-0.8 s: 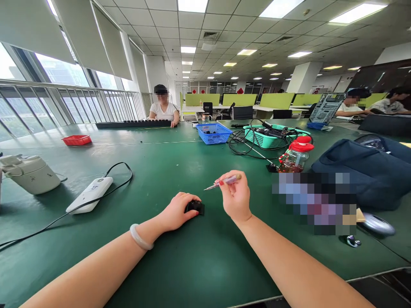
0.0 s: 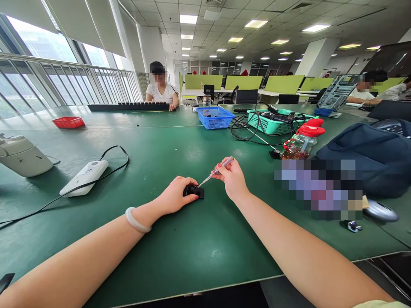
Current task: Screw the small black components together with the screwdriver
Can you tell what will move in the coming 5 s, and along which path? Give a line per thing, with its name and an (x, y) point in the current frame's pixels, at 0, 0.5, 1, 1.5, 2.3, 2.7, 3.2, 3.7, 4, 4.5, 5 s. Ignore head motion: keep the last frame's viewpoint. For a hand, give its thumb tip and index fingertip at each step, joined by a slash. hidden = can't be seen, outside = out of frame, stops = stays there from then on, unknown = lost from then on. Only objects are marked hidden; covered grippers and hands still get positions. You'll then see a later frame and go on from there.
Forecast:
small clear-handled screwdriver: (216, 172) (215, 172) (213, 174) (209, 175) (210, 175) (209, 176) (209, 179) (215, 170) (215, 172) (214, 175) (215, 170)
right hand: (215, 162)/(223, 163) (214, 162)/(222, 165) (213, 165)/(219, 163) (208, 166)/(213, 163) (210, 165)/(216, 162) (209, 167)/(216, 165) (208, 170)/(214, 169) (216, 159)/(224, 160) (214, 162)/(222, 162) (213, 167)/(222, 166) (215, 161)/(223, 162)

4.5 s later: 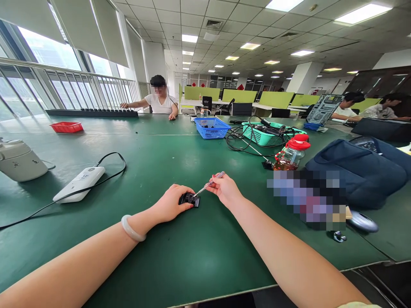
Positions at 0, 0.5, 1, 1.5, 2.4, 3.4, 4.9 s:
right hand: (209, 176)/(217, 176) (210, 171)/(218, 172) (207, 170)/(214, 170) (206, 170)/(214, 169) (201, 176)/(207, 174) (204, 173)/(211, 171) (206, 170)/(213, 170)

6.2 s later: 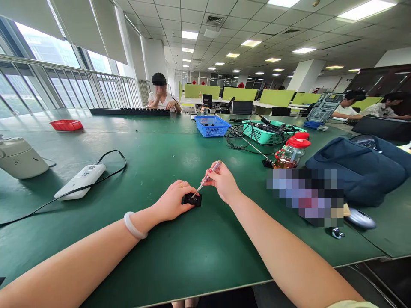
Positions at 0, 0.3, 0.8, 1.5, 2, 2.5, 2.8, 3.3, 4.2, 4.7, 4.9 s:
right hand: (204, 169)/(213, 169) (202, 172)/(211, 172) (207, 167)/(214, 167) (207, 169)/(208, 159) (205, 169)/(209, 164) (205, 168)/(210, 163) (209, 166)/(213, 162) (210, 168)/(214, 164) (207, 168)/(215, 167) (206, 168)/(214, 166) (202, 176)/(208, 172)

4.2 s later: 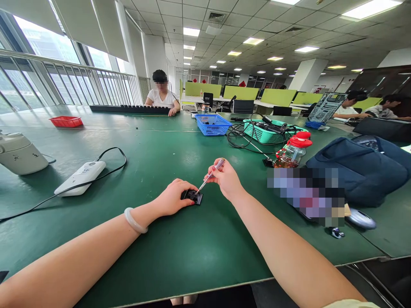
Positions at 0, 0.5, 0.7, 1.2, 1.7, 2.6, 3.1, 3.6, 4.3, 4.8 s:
small clear-handled screwdriver: (211, 175) (211, 174) (208, 177) (206, 180) (210, 181) (183, 222) (189, 203) (206, 179) (176, 221) (177, 217)
black square component housing: (193, 197) (191, 196) (190, 195) (191, 195) (192, 196) (189, 194) (184, 195) (191, 196) (190, 194) (190, 193)
right hand: (208, 166)/(216, 165) (207, 166)/(215, 164) (203, 174)/(208, 170) (200, 182)/(202, 181) (203, 181)/(207, 180) (187, 213)/(180, 220) (186, 206)/(185, 209) (203, 172)/(210, 171) (173, 222)/(171, 225) (170, 221)/(170, 221)

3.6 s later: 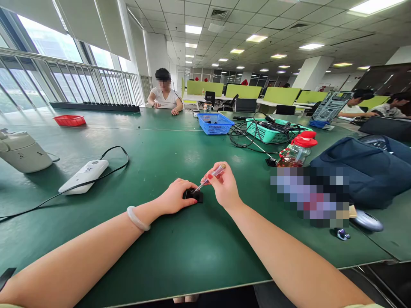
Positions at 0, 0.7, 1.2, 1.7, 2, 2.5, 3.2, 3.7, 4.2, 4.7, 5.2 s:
small clear-handled screwdriver: (209, 179) (179, 221) (179, 217) (181, 214) (206, 184) (209, 182) (197, 201) (210, 182) (179, 226) (221, 170) (208, 178)
left hand: (196, 202)/(198, 192) (193, 199)/(199, 193) (194, 197)/(199, 191) (192, 200)/(198, 191) (196, 200)/(197, 194) (197, 201)/(197, 193) (195, 201)/(196, 196) (196, 201)/(199, 192) (192, 201)/(200, 194) (195, 201)/(195, 171) (194, 202)/(198, 183)
right hand: (206, 172)/(213, 171) (176, 222)/(174, 224) (174, 221)/(173, 221) (176, 216)/(175, 217) (203, 185)/(201, 185) (204, 182)/(206, 179) (196, 197)/(192, 202) (206, 179)/(209, 178) (183, 219)/(178, 226) (219, 165)/(225, 165) (200, 181)/(203, 171)

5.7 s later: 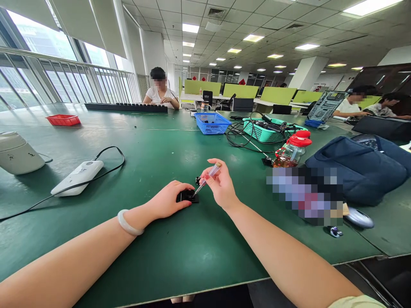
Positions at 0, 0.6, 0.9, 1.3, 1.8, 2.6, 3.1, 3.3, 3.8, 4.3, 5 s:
small clear-handled screwdriver: (207, 178) (202, 180) (214, 171) (212, 172) (213, 173) (212, 175) stops
black square component housing: (188, 196) (188, 193) (189, 193) (189, 196) (190, 199) (85, 193) (72, 199) (67, 202) (64, 193) (76, 192) (81, 197)
small round black component: (198, 181) (198, 181) (198, 181) (198, 181) hidden hidden hidden (86, 197) stops
left hand: (190, 203)/(195, 191) (191, 200)/(195, 189) (189, 194)/(194, 186) (178, 189)/(182, 186) (196, 199)/(198, 197) (93, 191)/(95, 188) unknown
right hand: (205, 174)/(209, 163) (194, 182)/(201, 173) (212, 165)/(218, 161) (207, 170)/(212, 170) (210, 168)/(216, 167) (209, 169)/(215, 168) (210, 169)/(214, 169) stops

